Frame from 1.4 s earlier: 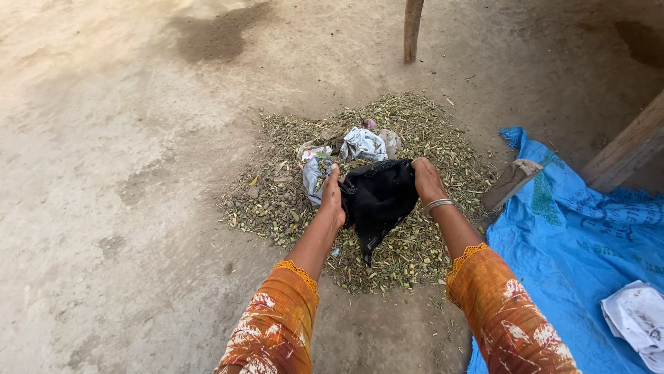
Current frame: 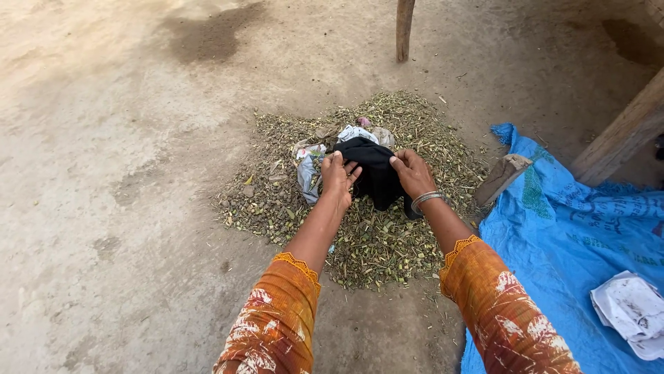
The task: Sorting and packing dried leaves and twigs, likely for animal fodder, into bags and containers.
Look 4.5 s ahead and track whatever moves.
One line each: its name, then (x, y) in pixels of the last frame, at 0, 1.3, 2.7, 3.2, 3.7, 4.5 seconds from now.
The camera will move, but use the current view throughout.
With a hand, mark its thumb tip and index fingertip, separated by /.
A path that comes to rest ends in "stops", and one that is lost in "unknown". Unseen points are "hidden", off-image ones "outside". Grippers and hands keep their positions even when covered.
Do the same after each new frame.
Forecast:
black cloth: (376, 175) (401, 190) (466, 174) (485, 175) (487, 174) (502, 165)
left hand: (338, 152)/(341, 153) (389, 174)/(386, 169) (460, 177)/(430, 173) (475, 175)/(470, 171) (471, 169)/(460, 160) (494, 165)/(484, 148)
right hand: (392, 160)/(396, 159) (422, 175)/(428, 157) (491, 162)/(485, 157) (512, 167)/(508, 161) (520, 169)/(531, 170) (523, 166)/(525, 151)

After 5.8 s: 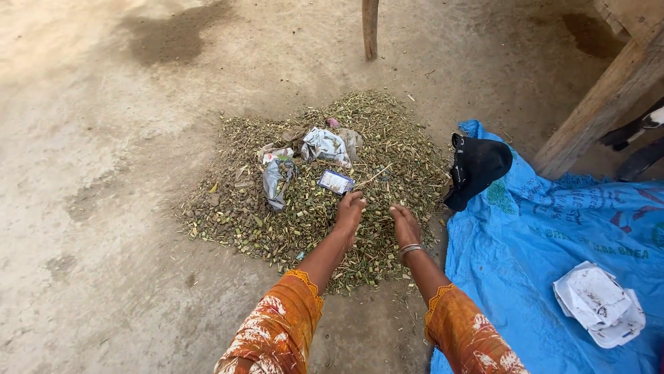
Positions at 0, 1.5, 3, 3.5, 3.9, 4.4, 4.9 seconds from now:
handful of dried leaves: hidden (368, 220) (394, 210) (442, 223) (486, 245) (545, 285) (568, 313)
left hand: (364, 202)/(362, 194) (352, 212)/(362, 206) (367, 198)/(384, 193) (417, 205)/(438, 202) (465, 222)/(486, 224) (528, 254)/(554, 263) (566, 279)/(584, 292)
right hand: (391, 209)/(391, 208) (381, 212)/(371, 205) (428, 215)/(415, 196) (480, 231)/(467, 210) (532, 259)/(521, 233) (599, 311)/(587, 280) (629, 332)/(609, 306)

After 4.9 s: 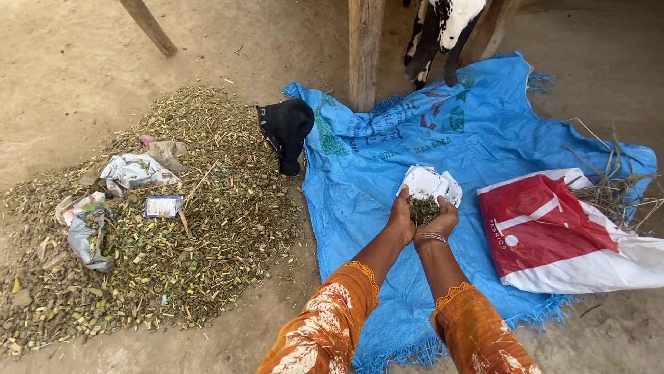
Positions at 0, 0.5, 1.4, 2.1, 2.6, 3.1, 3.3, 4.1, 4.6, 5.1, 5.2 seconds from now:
left hand: (404, 186)/(421, 189) (395, 188)/(409, 200) (295, 187)/(304, 188) (191, 228)/(196, 224) (140, 241)/(150, 239) (139, 241)/(149, 239) (140, 241)/(153, 241) (138, 237)/(151, 239) (147, 230)/(163, 236) (161, 217)/(172, 222) (162, 219)/(175, 220)
right hand: (450, 205)/(436, 192) (438, 201)/(430, 196) (330, 183)/(317, 177) (210, 210)/(204, 209) (176, 214)/(178, 212) (180, 213)/(181, 207) (172, 221)/(170, 217) (175, 217)/(175, 212) (182, 211)/(184, 208) (188, 209)/(187, 210) (189, 207)/(189, 203)

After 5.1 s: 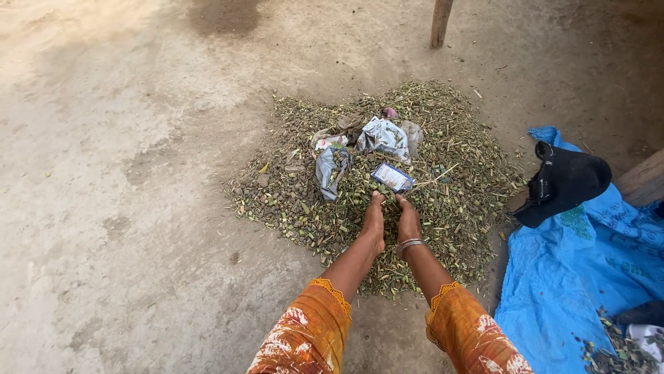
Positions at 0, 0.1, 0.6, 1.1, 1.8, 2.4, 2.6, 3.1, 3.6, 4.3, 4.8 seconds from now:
small blue and white box: (392, 178) (392, 178) (392, 178) (395, 183) (390, 196) (392, 199) (393, 198) (399, 200) (399, 206) (397, 202) (418, 200)
left hand: (380, 195)/(374, 200) (379, 196)/(377, 199) (371, 176)/(366, 176) (381, 198)/(378, 196) (378, 206)/(375, 201) (379, 203)/(368, 199) (390, 219)/(376, 201) (392, 220)/(371, 204) (390, 224)/(378, 210) (384, 210)/(383, 206) (403, 209)/(402, 208)
right hand: (401, 200)/(393, 198) (403, 199)/(399, 194) (411, 191)/(424, 182) (385, 213)/(388, 203) (401, 219)/(403, 198) (406, 205)/(418, 202) (393, 210)/(408, 204) (400, 212)/(407, 206) (397, 222)/(406, 212) (401, 214)/(406, 206) (416, 217)/(425, 207)

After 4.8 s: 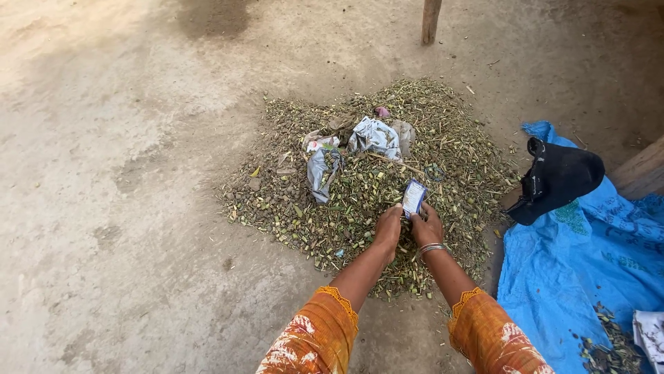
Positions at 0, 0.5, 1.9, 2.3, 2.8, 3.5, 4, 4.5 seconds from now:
small blue and white box: (413, 198) (400, 204) hidden (360, 202) (361, 202) (363, 202) stops
left hand: (397, 209)/(398, 207) (373, 208)/(372, 207) (364, 207)/(361, 211) (361, 206)/(358, 215) (369, 204)/(365, 212) (364, 204)/(359, 212) (366, 209)/(373, 215) (376, 219)/(372, 208)
right hand: (412, 216)/(420, 205) (400, 219)/(417, 206) (387, 210)/(390, 207) (385, 210)/(384, 204) (391, 208)/(388, 202) (391, 206)/(389, 203) (388, 206)/(387, 203) (386, 216)/(387, 202)

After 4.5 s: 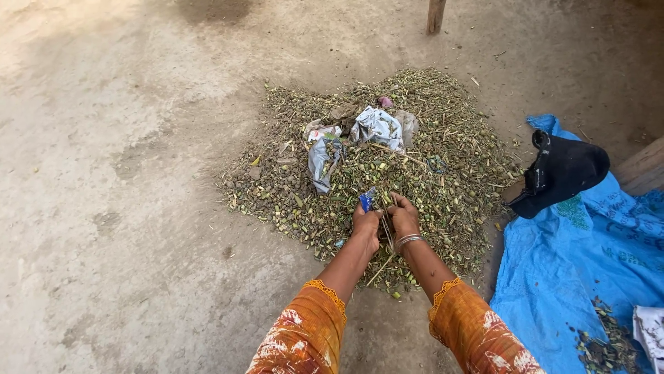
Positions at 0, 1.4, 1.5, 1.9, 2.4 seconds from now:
small blue and white box: (367, 199) (371, 186) (375, 181) (411, 183) (468, 202)
handful of dried leaves and twigs: (384, 208) (390, 195) (396, 193) (431, 197) (486, 223)
left hand: (379, 212)/(374, 201) (375, 187)/(386, 188) (380, 183)/(386, 185) (415, 186)/(426, 188) (470, 208)/(485, 208)
right hand: (389, 209)/(390, 195) (415, 185)/(394, 178) (422, 181)/(401, 173) (467, 191)/(440, 177) (525, 226)/(498, 204)

